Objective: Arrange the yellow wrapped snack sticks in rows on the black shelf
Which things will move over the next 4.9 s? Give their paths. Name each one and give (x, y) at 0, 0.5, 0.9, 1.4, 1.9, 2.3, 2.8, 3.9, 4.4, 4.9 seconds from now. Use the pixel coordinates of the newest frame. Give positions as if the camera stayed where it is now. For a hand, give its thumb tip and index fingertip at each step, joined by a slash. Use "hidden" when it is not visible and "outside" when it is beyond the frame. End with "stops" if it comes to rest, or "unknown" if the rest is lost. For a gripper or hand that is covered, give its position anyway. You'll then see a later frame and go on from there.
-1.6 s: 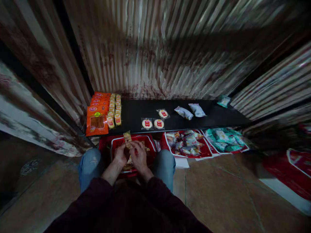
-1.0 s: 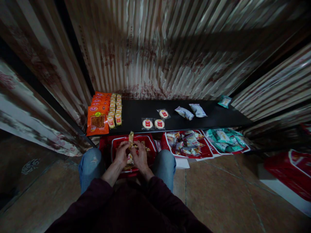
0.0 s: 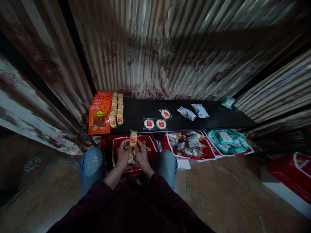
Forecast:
yellow wrapped snack stick: (133, 138) (132, 137) (131, 134) (125, 126) (123, 123) stops
left hand: (131, 147)/(130, 141) (130, 145)/(130, 139) (127, 141)/(128, 137) (121, 135)/(123, 129) (119, 133)/(121, 126) (119, 131)/(121, 125) (118, 130)/(119, 124) (118, 134)/(119, 128) (120, 139)/(123, 136) (124, 159)/(127, 157)
right hand: (135, 145)/(134, 139) (134, 144)/(133, 137) (132, 140)/(131, 134) (128, 131)/(127, 126) (126, 129)/(125, 123) (125, 128)/(124, 122) (124, 127)/(124, 122) (124, 128)/(124, 123) (127, 133)/(126, 128) (130, 154)/(128, 153)

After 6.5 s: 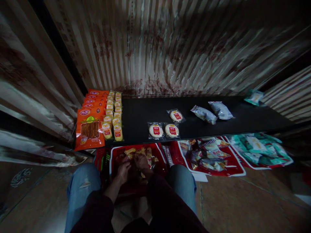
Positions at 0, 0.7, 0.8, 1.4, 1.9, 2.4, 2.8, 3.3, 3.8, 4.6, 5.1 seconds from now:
yellow wrapped snack stick: (132, 160) (132, 166) (133, 167) (136, 170) (137, 167) (138, 163) (138, 159) (137, 159) (136, 158) (139, 159) (138, 161)
left hand: (129, 164)/(128, 159) (127, 168)/(127, 163) (127, 168)/(127, 163) (131, 163)/(131, 159) (132, 161)/(132, 157) (135, 161)/(132, 152) (139, 163)/(133, 151) (138, 162)/(132, 149) (136, 162)/(132, 150) (137, 164)/(135, 159) (137, 169)/(137, 162)

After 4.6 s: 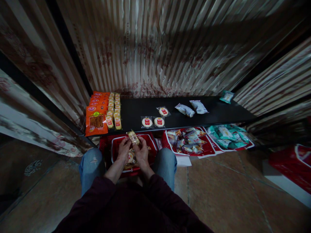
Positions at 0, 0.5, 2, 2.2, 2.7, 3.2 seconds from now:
yellow wrapped snack stick: (134, 138) (133, 139) (131, 131) (132, 129) (134, 129) (133, 126)
left hand: (133, 140)/(131, 139) (133, 143)/(132, 140) (132, 136)/(130, 136) (132, 134)/(131, 135) (131, 134)/(132, 133) (130, 134)/(131, 128)
right hand: (135, 144)/(138, 138) (135, 145)/(136, 142) (136, 136)/(134, 132) (136, 135)/(135, 130) (135, 134)/(135, 129) (135, 128)/(135, 127)

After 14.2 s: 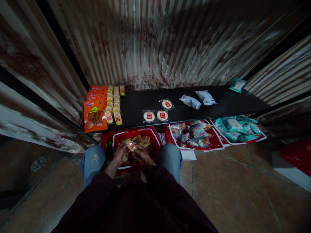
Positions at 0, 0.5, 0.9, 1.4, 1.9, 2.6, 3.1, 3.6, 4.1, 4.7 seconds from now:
yellow wrapped snack stick: (132, 146) (131, 142) (132, 137) (134, 136) (132, 134) (133, 135) (132, 134) (131, 134) (131, 135) (132, 133)
left hand: (129, 144)/(128, 144) (130, 141)/(128, 140) (129, 135)/(127, 135) (133, 139)/(131, 138) (135, 138)/(133, 135) (133, 137)/(133, 137) (132, 137)/(135, 137) unknown
right hand: (134, 150)/(134, 146) (136, 146)/(136, 144) (136, 143)/(136, 140) (136, 144)/(138, 139) (134, 145)/(135, 138) (134, 145)/(133, 140) (132, 147)/(129, 143) (134, 146)/(131, 139) (134, 144)/(132, 137) (131, 141)/(134, 134)

